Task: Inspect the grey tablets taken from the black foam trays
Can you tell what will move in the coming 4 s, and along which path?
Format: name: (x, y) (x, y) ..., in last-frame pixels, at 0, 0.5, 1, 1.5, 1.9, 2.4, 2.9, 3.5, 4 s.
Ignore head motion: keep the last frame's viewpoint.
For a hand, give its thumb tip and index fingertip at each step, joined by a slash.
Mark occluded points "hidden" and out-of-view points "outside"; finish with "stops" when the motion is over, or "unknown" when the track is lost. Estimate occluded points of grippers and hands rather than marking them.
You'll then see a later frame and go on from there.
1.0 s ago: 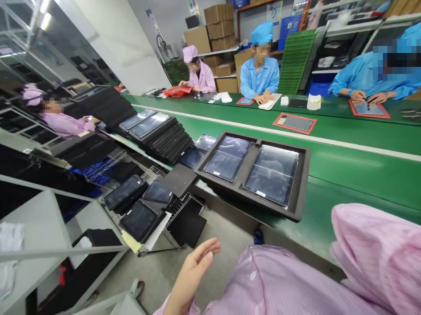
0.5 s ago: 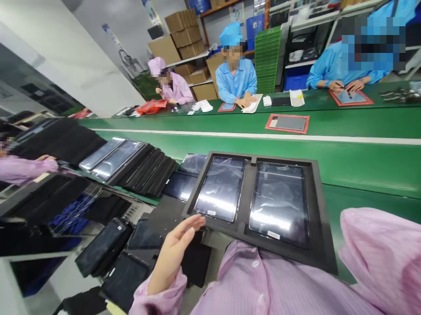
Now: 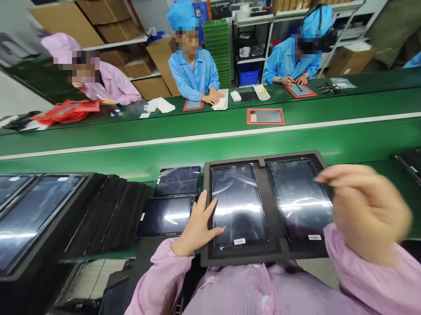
clear screen film with label: (238, 204) (238, 204) (238, 204) (211, 184) (212, 191) (226, 226) (234, 211) (248, 193) (248, 193)
left hand: (217, 227)/(217, 201) (226, 228)/(225, 202) (226, 249)/(228, 248) (183, 199)/(182, 205) (193, 225)/(195, 234) (218, 236)/(222, 241) (232, 223)/(231, 209) (299, 245)/(305, 228) (300, 238)/(307, 226)

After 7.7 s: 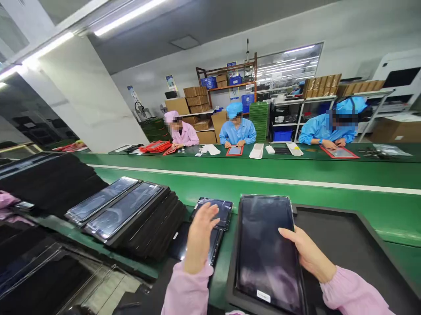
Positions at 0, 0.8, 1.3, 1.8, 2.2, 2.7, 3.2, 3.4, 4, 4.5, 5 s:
grey tablet: (266, 252) (291, 255) (264, 227) (270, 241) (276, 253) (281, 254) (284, 257) (286, 257) (288, 264) (282, 251) (292, 254)
grey tablet: (269, 256) (294, 260) (280, 235) (287, 241) (285, 245) (287, 230) (286, 230) (287, 229) (285, 232) (290, 243) (308, 255)
left hand: (208, 219)/(211, 207) (262, 262)/(264, 242) unknown
right hand: (276, 230)/(275, 227) (327, 277)/(312, 253) (288, 252)/(285, 235) (272, 232)/(275, 219) (274, 195)/(270, 189) (277, 197)/(274, 192) (278, 202)/(275, 192) (279, 202)/(276, 192) (279, 206)/(276, 189) (296, 252)/(289, 224) (290, 194)/(284, 181)

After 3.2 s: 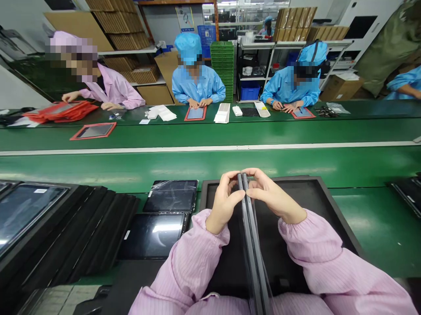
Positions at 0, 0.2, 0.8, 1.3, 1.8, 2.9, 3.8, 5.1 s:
grey tablet: (251, 245) (253, 246) (253, 253) (251, 248) (265, 266) (267, 227) (296, 302) (272, 217)
grey tablet: (257, 245) (259, 245) (260, 253) (259, 249) (276, 271) (279, 227) (310, 308) (275, 226)
left hand: (243, 191)/(240, 175) (244, 191)/(241, 175) (247, 195)/(241, 172) (247, 270)/(245, 220) (248, 185)/(256, 166) (252, 216)/(244, 172) (271, 206)/(271, 183) (274, 259)/(263, 239)
right hand: (246, 193)/(242, 176) (247, 192)/(243, 176) (247, 198)/(243, 171) (266, 253)/(257, 217) (262, 189)/(254, 166) (271, 215)/(289, 197) (290, 214)/(276, 187) (340, 198)/(322, 190)

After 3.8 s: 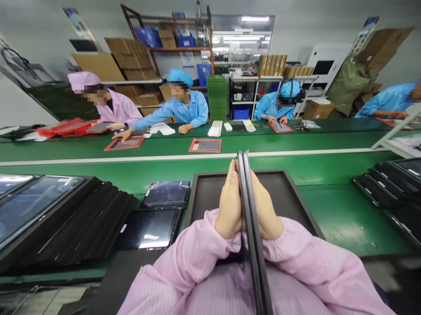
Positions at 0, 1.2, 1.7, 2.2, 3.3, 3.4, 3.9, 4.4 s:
grey tablet: (249, 232) (235, 183) (237, 202) (248, 205) (206, 204) (212, 206) (230, 203) (245, 206)
grey tablet: (256, 232) (238, 187) (239, 203) (250, 206) (274, 207) (277, 209) (277, 201) (277, 201)
left hand: (233, 172)/(236, 161) (237, 209)/(233, 202) (233, 215)/(233, 211) (233, 223)/(231, 214) (198, 210)/(195, 207) (200, 214)/(196, 212) (215, 222)/(216, 211) (226, 224)/(227, 215)
right hand: (245, 177)/(240, 165) (271, 163)/(268, 165) (247, 194)/(255, 211) (227, 240)/(236, 260) (255, 210)/(257, 196) (256, 206)/(259, 195) (257, 193)/(268, 208) (235, 209)/(239, 228)

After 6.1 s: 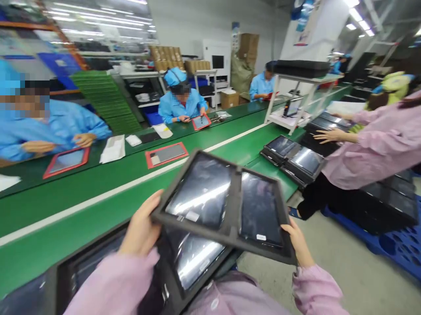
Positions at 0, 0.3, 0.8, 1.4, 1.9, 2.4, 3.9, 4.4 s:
black foam tray: (230, 206) (260, 188) (252, 200) (233, 201) stops
grey tablet: (201, 191) (242, 169) (234, 186) (219, 190) stops
grey tablet: (259, 209) (275, 203) (261, 215) (245, 213) stops
clear screen film with label: (201, 191) (242, 169) (234, 186) (219, 190) stops
clear screen film with label: (259, 209) (275, 203) (261, 215) (245, 213) stops
clear screen film with label: (99, 267) (99, 267) (99, 267) (99, 267) (99, 267) (99, 267) outside outside
left hand: (164, 190)/(171, 190) (208, 176)/(211, 178) outside outside outside outside outside (91, 284)/(49, 278)
right hand: (280, 224)/(271, 215) (284, 224)/(286, 215) (268, 230)/(278, 226) (146, 254)/(143, 248) (136, 229)/(137, 230) (131, 231)/(132, 233) (135, 312)/outside (142, 281)/(146, 286)

